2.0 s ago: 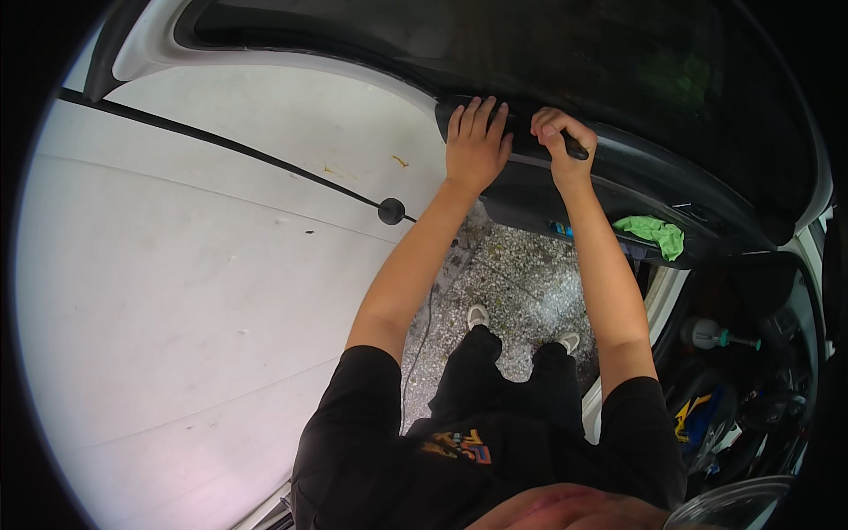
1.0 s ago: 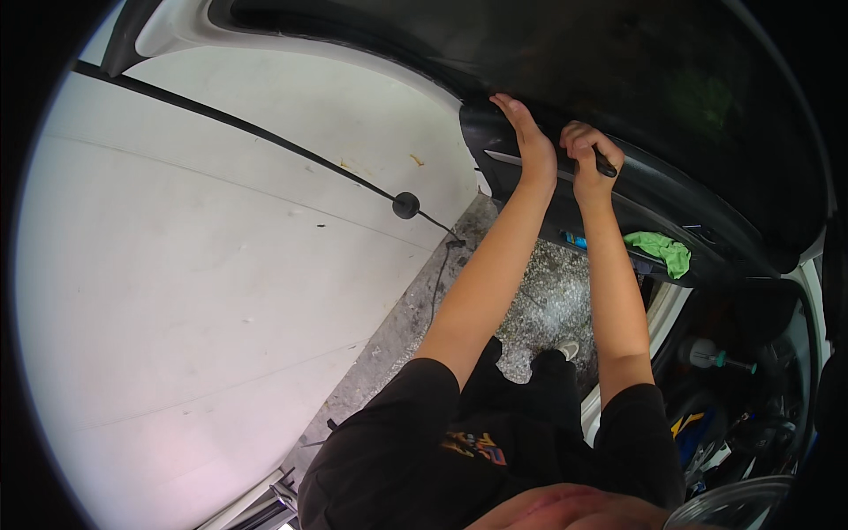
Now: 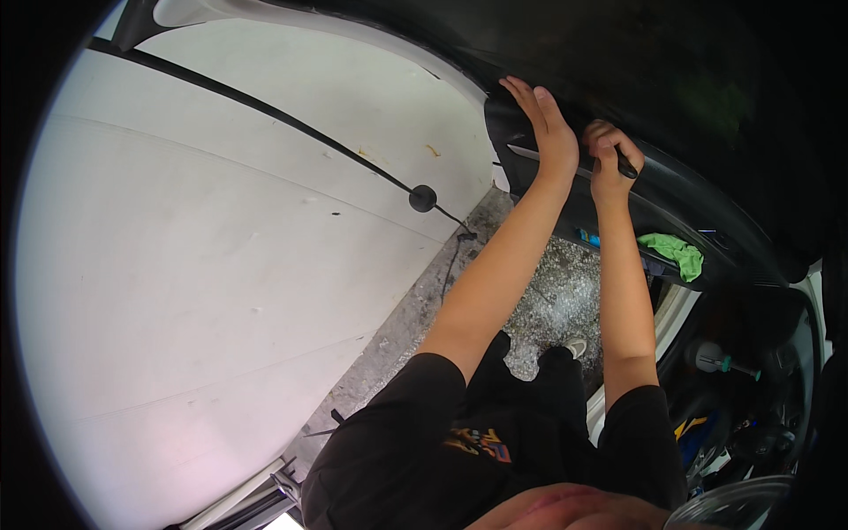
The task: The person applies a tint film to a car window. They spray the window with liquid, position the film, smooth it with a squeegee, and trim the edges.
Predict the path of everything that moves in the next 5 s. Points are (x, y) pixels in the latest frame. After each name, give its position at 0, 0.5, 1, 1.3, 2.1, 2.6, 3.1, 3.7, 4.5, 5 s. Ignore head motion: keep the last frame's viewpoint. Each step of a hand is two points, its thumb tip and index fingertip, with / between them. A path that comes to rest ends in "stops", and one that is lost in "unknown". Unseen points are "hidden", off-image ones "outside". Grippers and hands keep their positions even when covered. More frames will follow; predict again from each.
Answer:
black-handled squeegee scraper: (621, 162) (621, 158) (620, 163) (621, 162) (611, 159) (591, 139) (705, 203) (700, 205) (477, 338) (452, 349)
left hand: (535, 89)/(508, 77) (542, 98)/(520, 81) (539, 100)/(520, 84) (544, 96)/(524, 86) (526, 101)/(519, 89) (611, 153)/(605, 137) (720, 222)/(712, 200) (709, 220)/(708, 201) (507, 340)/(497, 338) (471, 348)/(462, 345)
right hand: (598, 136)/(597, 151) (597, 132)/(597, 147) (594, 136)/(597, 150) (594, 137)/(597, 151) (582, 139)/(588, 147) (628, 174)/(649, 143) (739, 196)/(760, 217) (764, 220)/(772, 234) (561, 114)/(531, 73) (537, 95)/(483, 63)

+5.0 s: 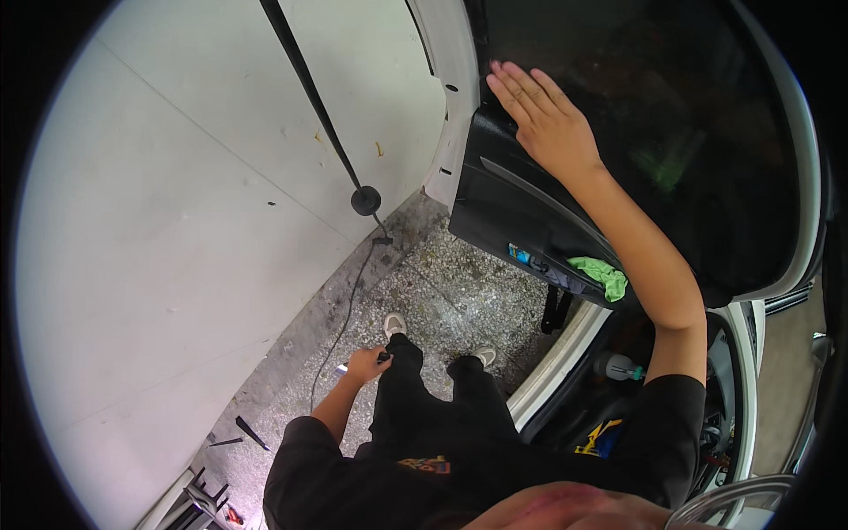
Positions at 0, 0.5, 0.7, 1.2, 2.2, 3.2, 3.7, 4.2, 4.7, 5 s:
black-handled squeegee scraper: (371, 359) (373, 370) (373, 372) (366, 374) (462, 292) (652, 222) (673, 247) (674, 258) (660, 236) (628, 207)
left hand: (391, 358)/(381, 355) (395, 366)/(386, 362) (394, 369)/(384, 365) (384, 369)/(374, 366) (478, 296)/(467, 285) unknown
right hand: (529, 120)/(496, 75) (530, 146)/(504, 93) (534, 152)/(512, 111) (507, 145)/(498, 102) (502, 301)/(503, 247) (655, 209)/(637, 207) (677, 228)/(660, 232) (678, 239)/(660, 243) (661, 215)/(646, 221) (626, 185)/(619, 191)

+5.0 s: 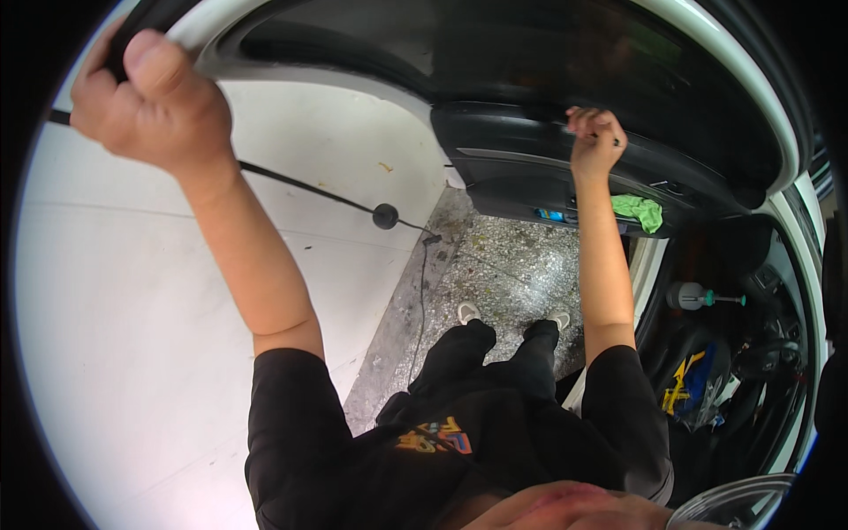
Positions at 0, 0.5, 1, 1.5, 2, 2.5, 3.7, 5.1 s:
black-handled squeegee scraper: (607, 138) (517, 131) (519, 138) (584, 148) (614, 157) (612, 164) (610, 165) (542, 157)
left hand: (152, 31)/(140, 13) (167, 39)/(139, 22) (152, 62)/(174, 47) (456, 139)/(389, 109) (484, 72)/(441, 84) (489, 66)/(446, 83) (527, 66)/(457, 82) (493, 111)/(456, 93)
right hand: (595, 117)/(591, 126) (498, 115)/(500, 130) (500, 129)/(503, 141) (572, 140)/(574, 151) (614, 149)/(612, 160) (616, 156)/(612, 163) (613, 157)/(610, 163) (544, 145)/(542, 157)

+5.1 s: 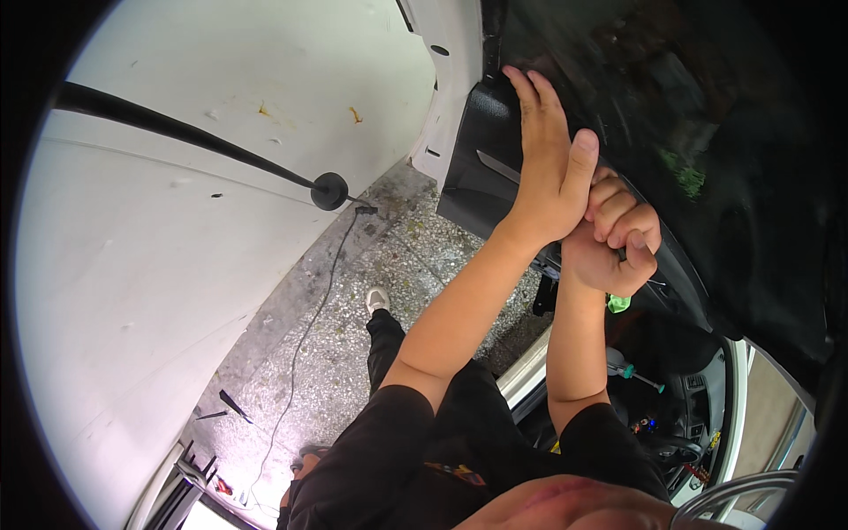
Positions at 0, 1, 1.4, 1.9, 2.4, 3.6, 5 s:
black-handled squeegee scraper: (620, 244) (606, 240) (630, 225) (617, 209) (601, 162) (617, 380) (494, 340)
left hand: (595, 142)/(536, 77) (582, 119)/(533, 71) (559, 108)/(521, 64) (550, 174)/(542, 119) (626, 196)/(597, 149) (616, 390)/(624, 388) (505, 339)/(504, 332)
right hand: (638, 237)/(614, 239) (623, 232)/(600, 234) (641, 215)/(623, 220) (631, 218)/(629, 191) (654, 224)/(635, 186) (609, 418)/(631, 373) (726, 287)/(718, 291)

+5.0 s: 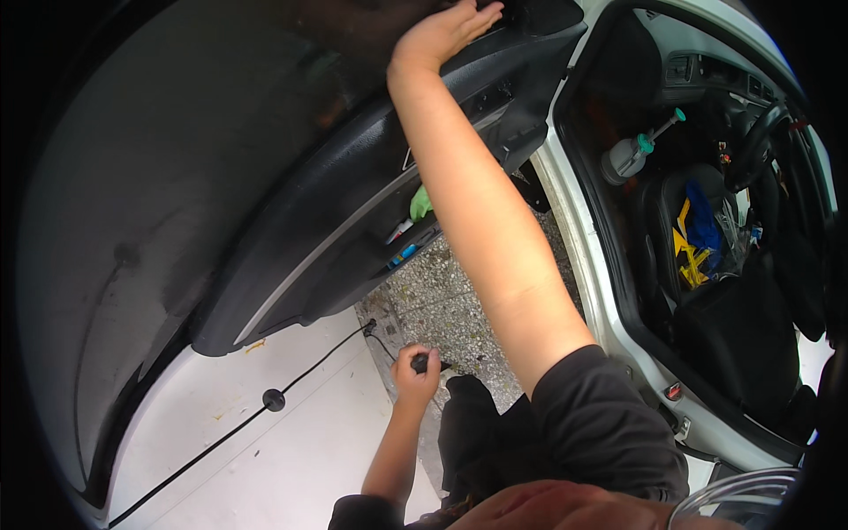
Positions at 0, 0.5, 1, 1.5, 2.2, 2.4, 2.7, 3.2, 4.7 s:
black-handled squeegee scraper: (423, 363) (414, 365) (417, 373) (423, 386) (432, 398) (434, 411) (449, 422) (481, 405) (267, 245)
left hand: (434, 348)/(422, 348) (429, 354)/(416, 352) (431, 360)/(418, 358) (438, 374)/(425, 373) (446, 388)/(434, 387) (449, 400)/(437, 397) (477, 398)/(462, 395) (509, 449)/(477, 433) (201, 302)/(167, 297)

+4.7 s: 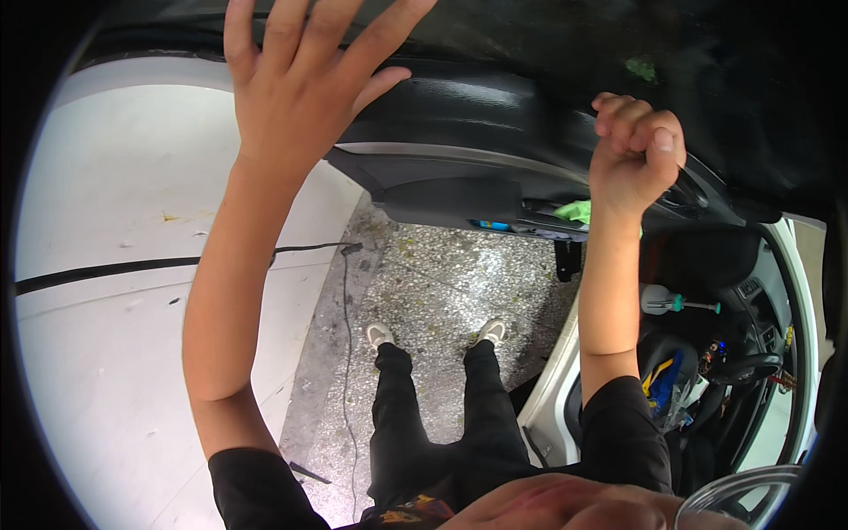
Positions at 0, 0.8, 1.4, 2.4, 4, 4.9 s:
black-handled squeegee scraper: (643, 148) (576, 119) (602, 138) (642, 135) (636, 133) hidden
left hand: (393, 55)/outside (394, 13)/outside (413, 44)/(466, 14) (495, 61)/(362, 13) (413, 8)/(319, 32) (532, 26)/(390, 9)
right hand: (656, 131)/(635, 144) (561, 98)/(553, 115) (606, 118)/(594, 134) (649, 124)/(636, 134) (638, 118)/(630, 130) (635, 116)/(624, 129)

